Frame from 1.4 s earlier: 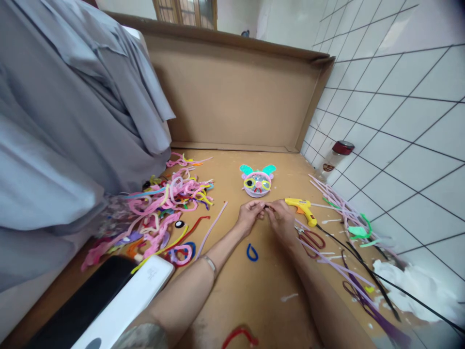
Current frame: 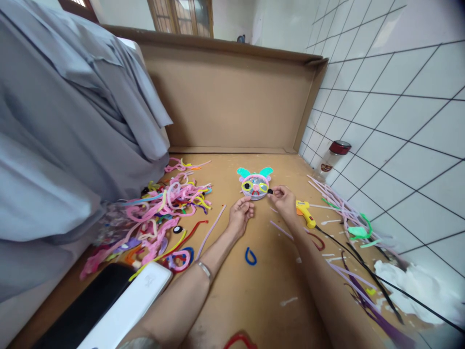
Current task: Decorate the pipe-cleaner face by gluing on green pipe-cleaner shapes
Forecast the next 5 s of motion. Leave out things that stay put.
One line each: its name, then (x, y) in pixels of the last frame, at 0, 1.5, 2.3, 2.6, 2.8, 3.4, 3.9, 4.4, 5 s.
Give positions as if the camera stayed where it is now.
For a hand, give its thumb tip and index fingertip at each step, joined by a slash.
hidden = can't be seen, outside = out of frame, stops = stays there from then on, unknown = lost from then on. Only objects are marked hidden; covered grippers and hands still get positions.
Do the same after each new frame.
left hand: (252, 203)/(250, 200) (239, 172)/(224, 168) (256, 174)/(255, 170) (257, 177)/(257, 172) (257, 177)/(257, 172) (259, 180)/(259, 176) (261, 187)/(259, 175) (261, 188)/(259, 176) (256, 179)/(259, 176)

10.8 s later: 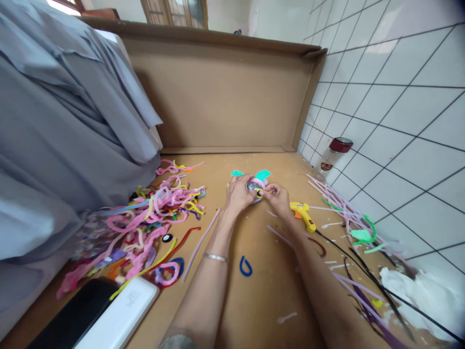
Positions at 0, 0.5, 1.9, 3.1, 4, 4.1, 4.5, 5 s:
left hand: (253, 191)/(255, 178) (254, 189)/(254, 177) (220, 186)/(221, 183) (252, 193)/(236, 178) stops
right hand: (259, 191)/(265, 192) (261, 189)/(265, 193) (259, 191)/(256, 184) (265, 187)/(267, 183) stops

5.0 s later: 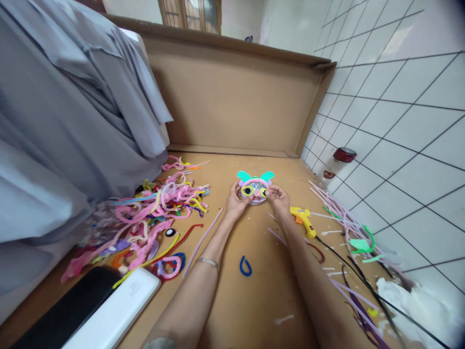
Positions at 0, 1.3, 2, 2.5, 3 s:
yellow hot glue gun: (303, 216) (304, 203) (312, 213) (315, 217) (315, 217)
left hand: (253, 197)/(240, 182) (253, 197)/(240, 181) (252, 197)/(240, 182) (248, 192)/(237, 180) (247, 190)/(238, 181)
right hand: (265, 192)/(269, 188) (320, 218)/(317, 213) (325, 223)/(325, 219) unknown

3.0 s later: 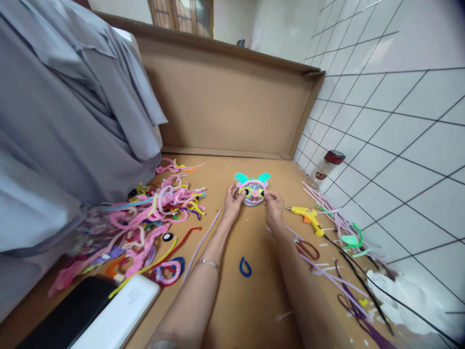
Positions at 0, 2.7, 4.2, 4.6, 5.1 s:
green pipe cleaner: (359, 234) (246, 210) (246, 216) (245, 213) (246, 219)
left hand: (244, 191)/(235, 183) (243, 205)/(245, 212) (243, 205)/(243, 212) (238, 209)/(239, 212) (242, 212)/(241, 220)

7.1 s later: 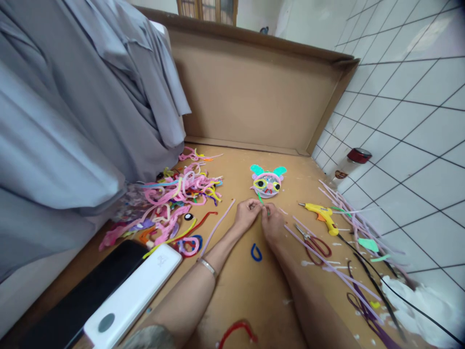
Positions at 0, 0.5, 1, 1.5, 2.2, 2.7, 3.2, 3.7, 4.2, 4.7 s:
green pipe cleaner: (261, 201) (260, 199) (261, 199) (261, 200) (261, 198) (262, 198) (260, 199) (251, 200) (259, 198) (270, 196)
left hand: (261, 205)/(262, 207) (258, 205)/(262, 209) (259, 205)/(262, 209) (258, 206)/(261, 210) (257, 202)/(259, 206) (260, 203)/(262, 207) (253, 195)/(257, 203) (239, 186)/(241, 191) (245, 193)/(242, 184) (256, 199)/(259, 195)
right hand: (264, 207)/(261, 207) (261, 209)/(259, 211) (263, 208)/(259, 209) (263, 209)/(259, 212) (266, 207)/(261, 210) (263, 207)/(259, 208) (266, 206)/(261, 208) (264, 205)/(259, 207) (274, 203)/(272, 209) (287, 197)/(283, 207)

